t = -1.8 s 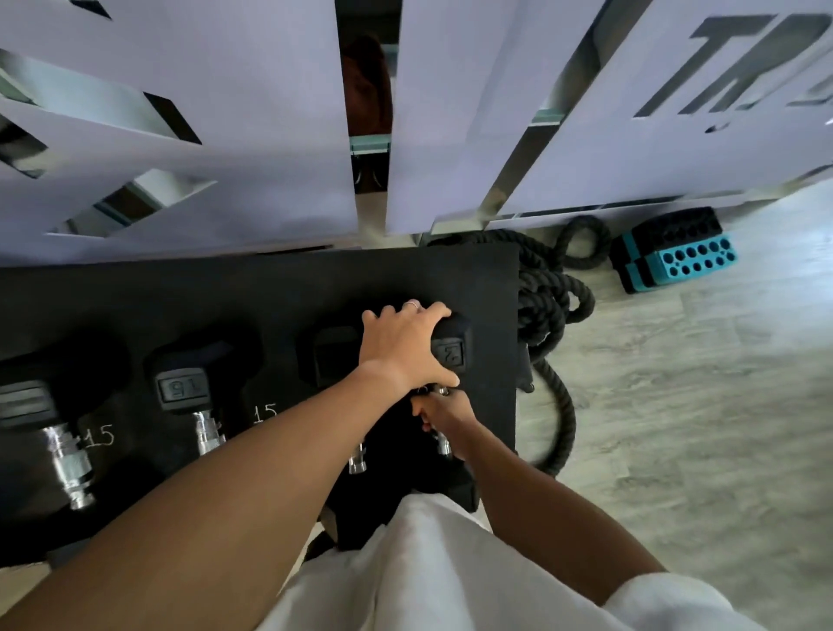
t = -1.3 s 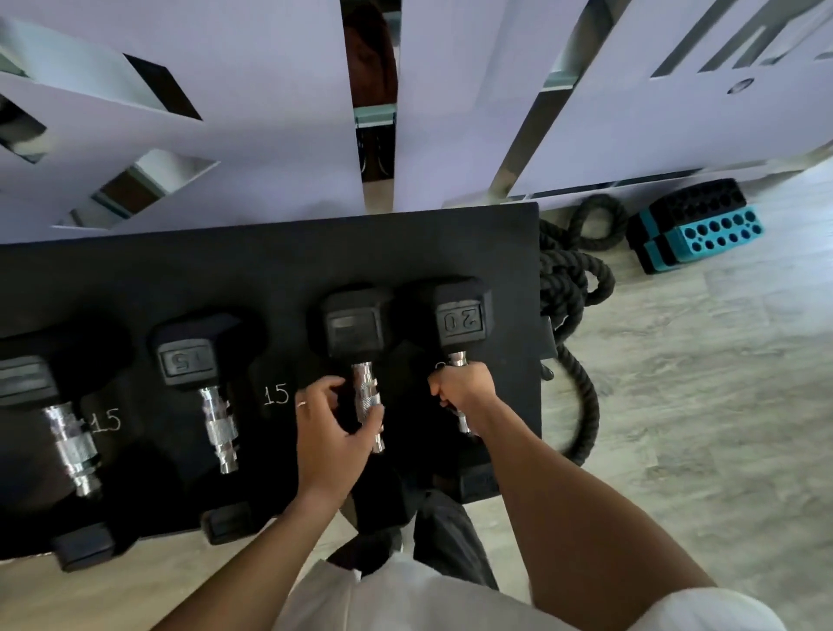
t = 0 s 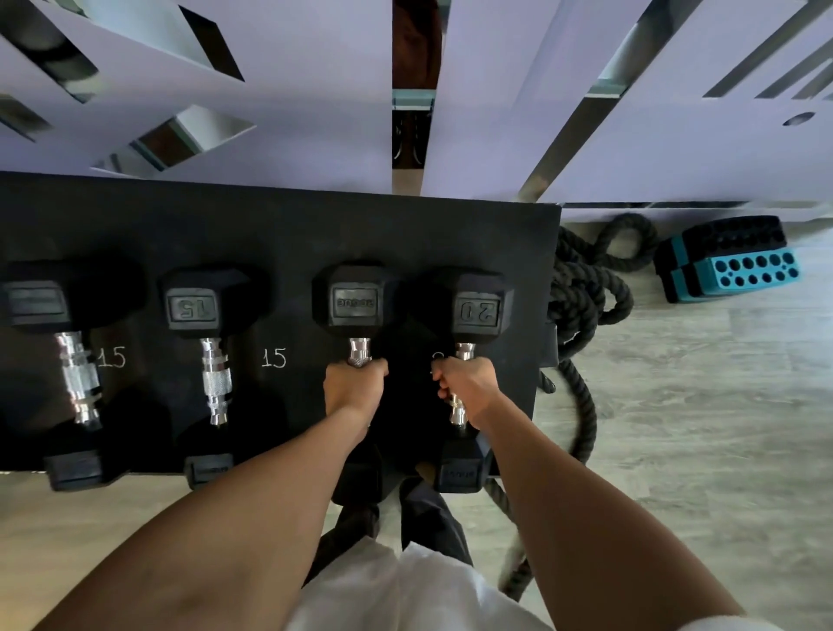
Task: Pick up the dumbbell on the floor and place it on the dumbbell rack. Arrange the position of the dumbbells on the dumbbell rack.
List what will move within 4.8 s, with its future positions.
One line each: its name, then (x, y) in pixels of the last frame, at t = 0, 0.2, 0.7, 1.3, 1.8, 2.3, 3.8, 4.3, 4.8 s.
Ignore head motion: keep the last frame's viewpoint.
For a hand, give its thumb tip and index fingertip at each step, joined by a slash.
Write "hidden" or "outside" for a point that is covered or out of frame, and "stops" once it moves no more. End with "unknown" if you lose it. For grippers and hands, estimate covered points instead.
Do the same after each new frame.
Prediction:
black hex dumbbell marked 15: (216, 381) (216, 381) (216, 381) (216, 381) (216, 381) (216, 381) (234, 377) stops
left hand: (386, 370)/(377, 375) (388, 372)/(381, 377) (394, 341)/(387, 349) (405, 346)/(390, 352) (402, 350)/(394, 353) (187, 414)/(195, 412) (238, 353)/(240, 353) (222, 361)/(231, 354) (36, 357)/(36, 339)
right hand: (435, 375)/(438, 378) (435, 384)/(461, 373) (334, 402)/(353, 391) (341, 398)/(352, 402) (353, 410)/(365, 394) (260, 455)/(261, 429) (216, 402)/(243, 403) (210, 402)/(236, 400) (23, 419)/(98, 384)

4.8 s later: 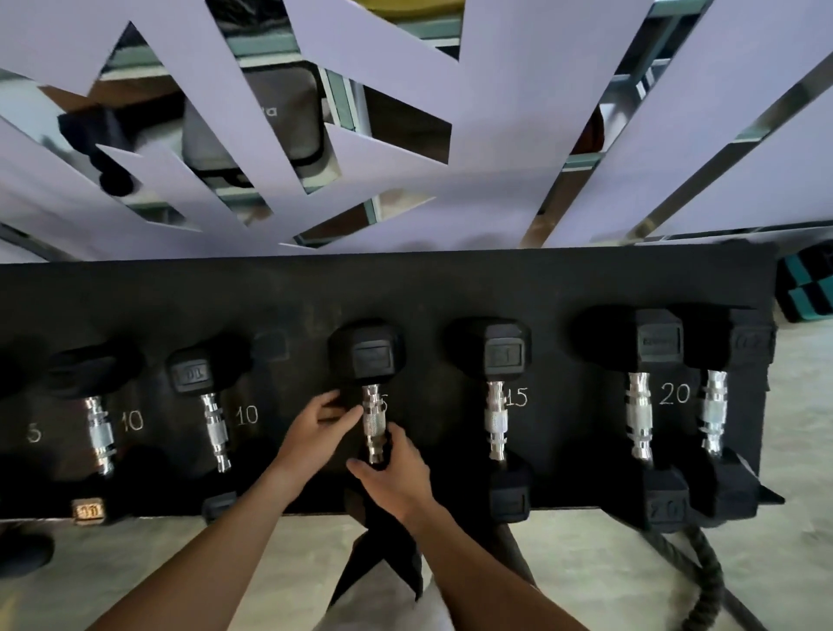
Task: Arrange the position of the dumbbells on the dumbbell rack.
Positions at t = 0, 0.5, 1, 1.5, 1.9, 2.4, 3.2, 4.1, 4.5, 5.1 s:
black hex dumbbell marked 15: (375, 423) (408, 418) (423, 417) stops
black hex dumbbell marked 10: (216, 431) (216, 431) (216, 431) (216, 431) (216, 431) (216, 428) (252, 430) (235, 431) stops
black hex dumbbell marked 10: (100, 433) (100, 433) (100, 433) (100, 433) (100, 433) (100, 433) (100, 433) (100, 433) (106, 430) (177, 431)
left hand: (362, 406)/(346, 391) (415, 388)/(416, 397) (432, 388)/(432, 397) (330, 422)/(339, 419) (145, 461)/(156, 461) (200, 414)/(200, 401) (253, 410)/(261, 407) (84, 431)/(78, 446) (98, 405)/(99, 408) (169, 404)/(176, 407)
right hand: (347, 462)/(379, 428) (389, 433)/(402, 419) (408, 432)/(421, 422) (356, 438)/(358, 417) (217, 480)/(223, 468) (195, 454)/(228, 432) (235, 441)/(252, 439) (98, 470)/(120, 453) (91, 443)/(111, 435) (167, 442)/(189, 434)

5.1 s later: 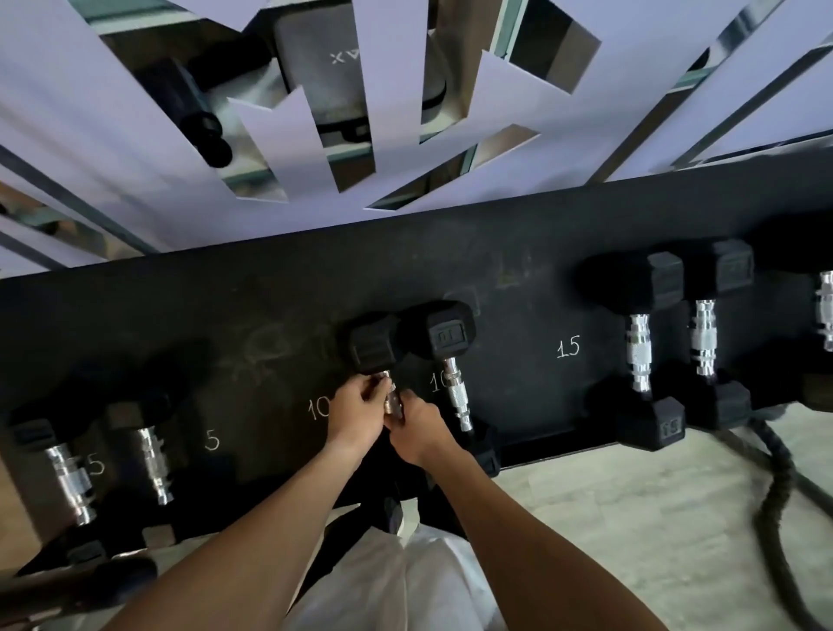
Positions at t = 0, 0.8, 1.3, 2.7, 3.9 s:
small black hex dumbbell: (155, 463) (155, 463) (164, 455) (195, 453) (197, 451)
small black hex dumbbell: (72, 483) (72, 483) (81, 479) (98, 472) (103, 469)
left hand: (386, 379)/(389, 381) (190, 467)/(199, 469) (46, 487)/(43, 462) (83, 469)/(85, 461) (91, 462)/(87, 447)
right hand: (386, 418)/(394, 408) (232, 463)/(235, 454) (120, 472)/(174, 436) (169, 455)/(195, 438) (168, 454)/(194, 433)

